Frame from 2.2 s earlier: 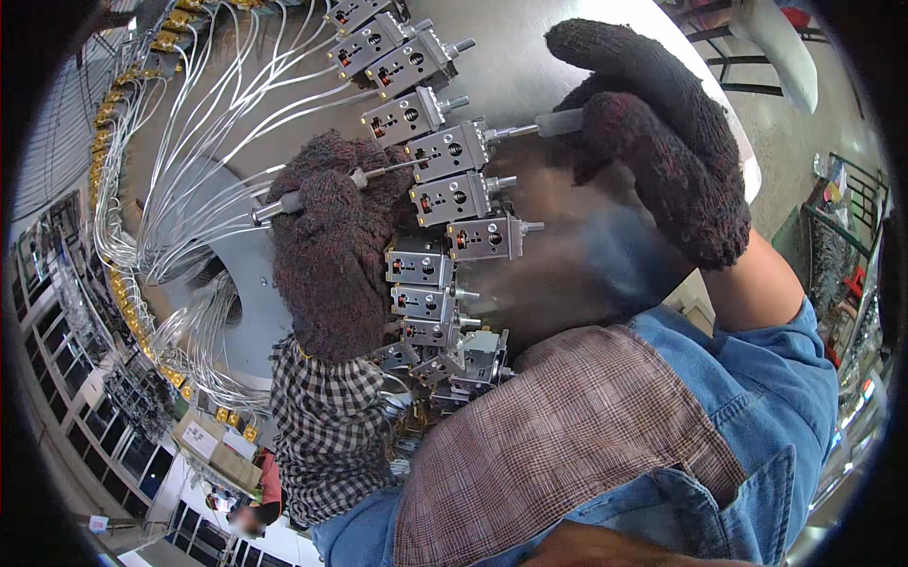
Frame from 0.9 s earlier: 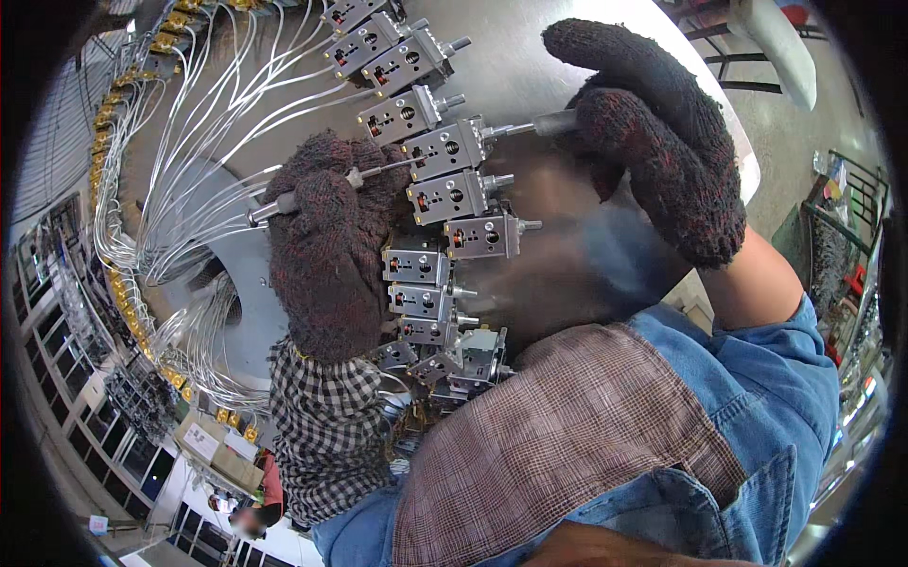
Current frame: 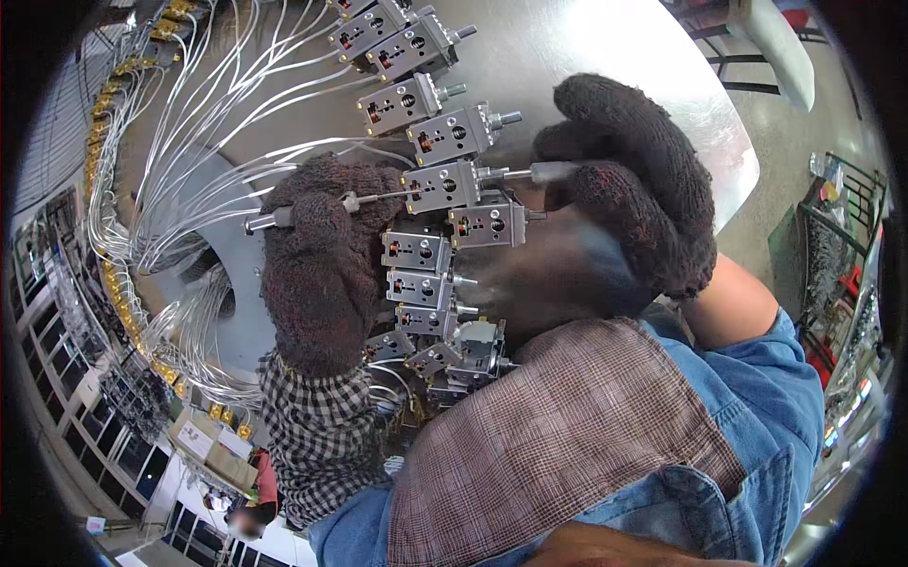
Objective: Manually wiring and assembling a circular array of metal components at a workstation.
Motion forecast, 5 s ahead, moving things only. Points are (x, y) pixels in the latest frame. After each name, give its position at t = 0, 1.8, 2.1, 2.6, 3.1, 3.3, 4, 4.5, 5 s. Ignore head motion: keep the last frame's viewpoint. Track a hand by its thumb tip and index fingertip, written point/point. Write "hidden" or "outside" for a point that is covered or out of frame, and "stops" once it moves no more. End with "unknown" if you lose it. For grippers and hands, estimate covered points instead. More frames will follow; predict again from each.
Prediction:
precision screwdriver with metal end cap: (312, 211) (317, 211) (318, 210) (322, 213) (317, 209) (317, 207) (319, 213) (322, 217) (321, 229)
screwdriver with gray handle: (550, 172) (552, 172) (553, 168) (552, 171) (553, 170) (553, 166) (479, 193) (583, 186) (579, 211)
metal thermostat with capillary tube: (440, 186) (443, 183) (443, 182) (444, 183) (441, 182) (441, 179) (438, 164) (440, 154) (440, 154)
metal thermostat with capillary tube: (487, 225) (487, 225) (487, 225) (487, 225) (487, 225) (487, 225) (449, 226) (470, 218) (478, 228)
left hand: (305, 199)/(341, 165) (317, 203)/(350, 169) (315, 198)/(345, 162) (359, 198)/(362, 169) (304, 208)/(331, 160) (305, 204)/(333, 164) (355, 201)/(378, 171) (336, 196)/(361, 169) (328, 209)/(368, 181)
right hand: (585, 200)/(573, 95) (581, 194)/(570, 117) (585, 184)/(569, 96) (565, 191)/(568, 126) (592, 163)/(565, 102) (606, 162)/(581, 88) (500, 252)/(504, 189) (629, 197)/(588, 131) (621, 215)/(597, 154)

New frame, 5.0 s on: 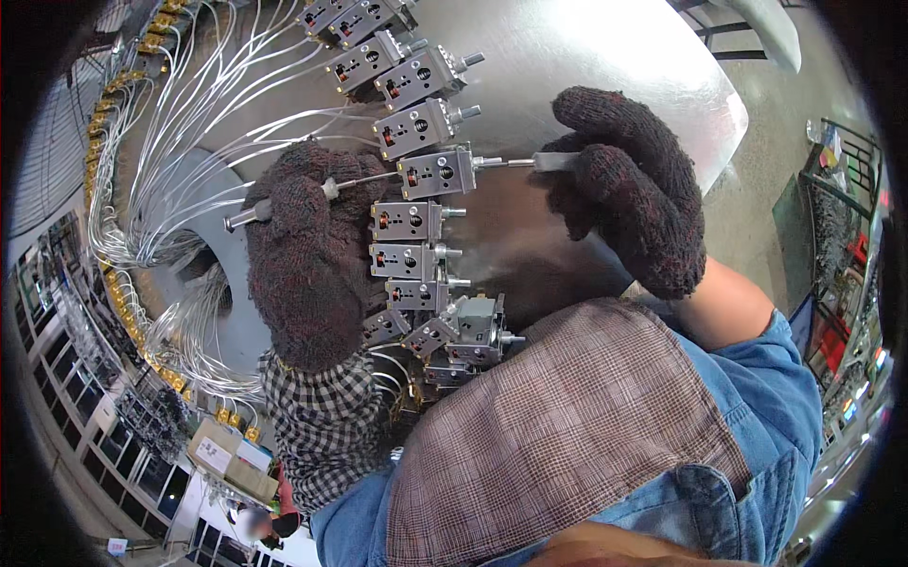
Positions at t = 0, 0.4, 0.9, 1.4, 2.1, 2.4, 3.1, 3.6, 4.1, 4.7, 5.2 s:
precision screwdriver with metal end cap: (295, 201) (301, 199) (300, 197) (305, 196) (302, 195) (304, 195) (303, 192) (304, 197) (312, 190) (305, 200) (311, 199)
screwdriver with gray handle: (553, 162) (535, 172) (532, 176) (532, 170) (531, 172) (533, 173) (533, 166) (533, 174) (537, 163) stops
left hand: (299, 179)/(340, 154) (297, 185)/(341, 153) (296, 189)/(326, 150) (367, 175)/(362, 157) (366, 177)/(350, 153) (325, 178)/(346, 153) (300, 174)/(334, 151) (290, 193)/(323, 147) (300, 191)/(326, 152) (296, 185)/(337, 148) (325, 172)/(351, 149)
right hand: (596, 157)/(566, 105) (561, 193)/(549, 121) (553, 210)/(561, 124) (551, 203)/(557, 115) (570, 181)/(554, 111) (555, 207)/(549, 125) (573, 169)/(550, 113) (579, 175)/(560, 99) (565, 176)/(549, 113) (577, 172)/(565, 91) (561, 167)/(559, 105)

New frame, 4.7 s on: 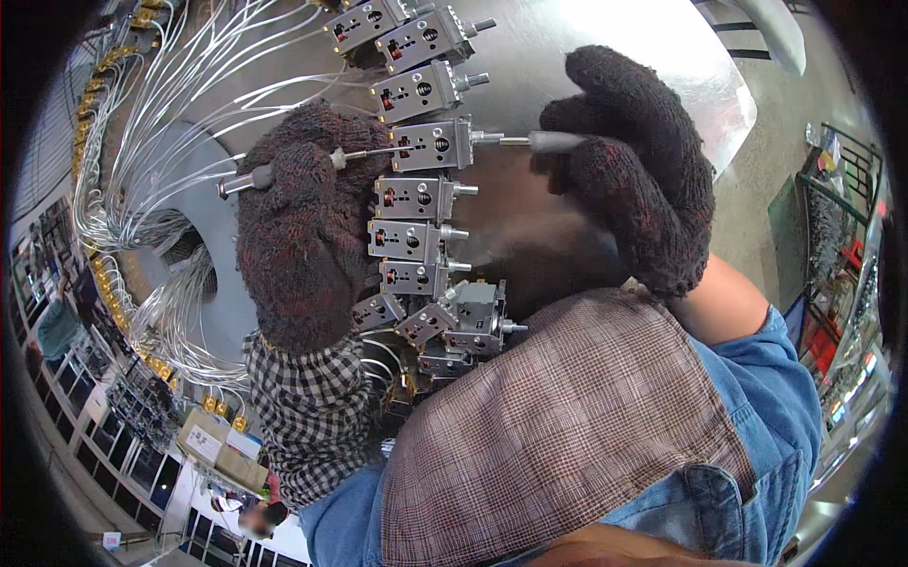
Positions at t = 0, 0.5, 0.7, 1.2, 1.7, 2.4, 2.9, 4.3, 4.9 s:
precision screwdriver with metal end cap: (298, 169) (304, 167) (299, 169) (296, 167) (301, 167) (295, 174) (293, 204) (300, 175) (293, 183)
screwdriver with gray handle: (550, 142) (554, 141) (546, 140) (549, 145) (552, 149) (581, 168) (563, 195) (534, 184) (531, 183)
metal thermostat with capillary tube: (431, 145) (435, 145) (427, 146) (429, 147) (432, 149) (468, 126) stops
metal thermostat with capillary tube: (414, 197) (414, 197) (414, 197) (414, 197) (414, 197) (414, 197) (419, 177) stops
left hand: (288, 152)/(335, 114) (321, 137)/(350, 116) (359, 148)/(354, 124) (310, 152)/(327, 123) (295, 154)/(333, 124) (311, 152)/(342, 124) (310, 196)/(319, 157) (369, 178)/(366, 152) (374, 183)/(369, 162)
right hand: (596, 148)/(584, 64) (576, 143)/(579, 77) (577, 148)/(577, 70) (614, 147)/(579, 73) (609, 145)/(579, 71) (627, 163)/(599, 110) (604, 203)/(582, 151) (523, 240)/(552, 159) (537, 227)/(550, 154)

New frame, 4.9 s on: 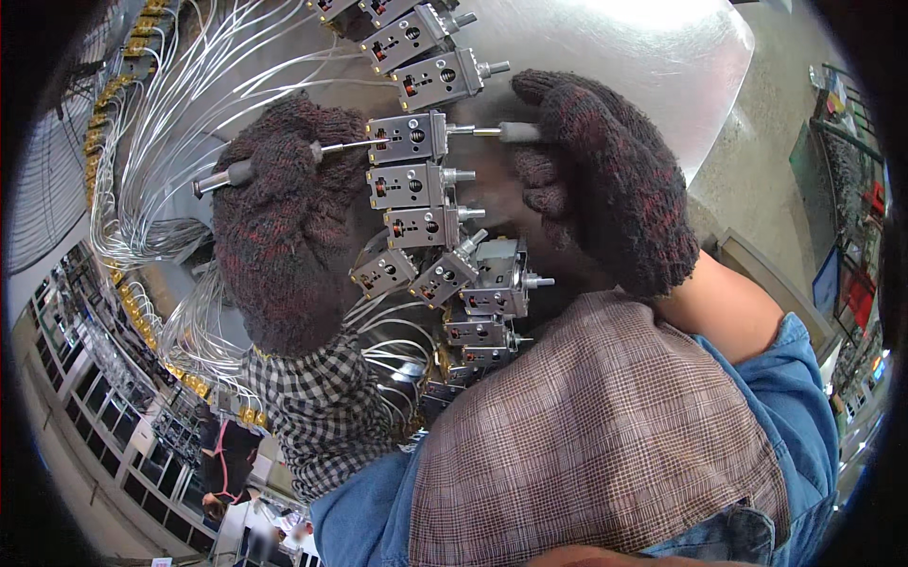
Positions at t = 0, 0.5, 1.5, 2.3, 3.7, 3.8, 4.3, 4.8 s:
precision screwdriver with metal end cap: (277, 163) (275, 162) (283, 161) (289, 221) (301, 201) (300, 202) (294, 204) (292, 207)
screwdriver with gray handle: (521, 132) (518, 135) (521, 136) (543, 181) (531, 179) (530, 177) (528, 177) (523, 179)
left hand: (355, 152)/(347, 132) (354, 160)/(349, 136) (362, 152)/(355, 128) (325, 202)/(330, 182) (304, 177)/(339, 148) (310, 178)/(338, 152) (289, 187)/(317, 152) (286, 189)/(326, 157)
right hand: (539, 179)/(533, 97) (536, 205)/(526, 114) (540, 197)/(533, 107) (573, 195)/(567, 120) (539, 222)/(550, 137) (546, 215)/(544, 138) (541, 237)/(554, 113) (542, 213)/(538, 119)

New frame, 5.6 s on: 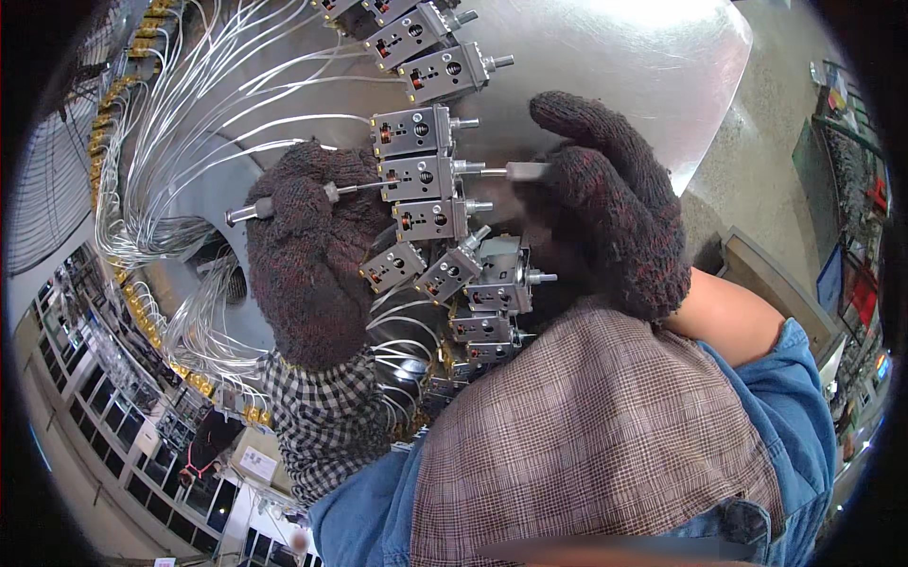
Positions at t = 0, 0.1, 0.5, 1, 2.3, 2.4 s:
precision screwdriver with metal end cap: (298, 200) (299, 200) (301, 198) (299, 243) (318, 234) (318, 234)
screwdriver with gray handle: (528, 172) (528, 172) (526, 172) (558, 193) (544, 206) (543, 206)
left hand: (293, 182)/(342, 153) (295, 183)/(341, 154) (285, 180)/(323, 151) (330, 223)/(330, 197) (357, 225)/(355, 199) (358, 225)/(357, 200)
right hand: (553, 200)/(549, 108) (558, 196)/(549, 109) (539, 230)/(553, 124) (596, 195)/(578, 139) (563, 244)/(562, 153) (563, 243)/(562, 156)

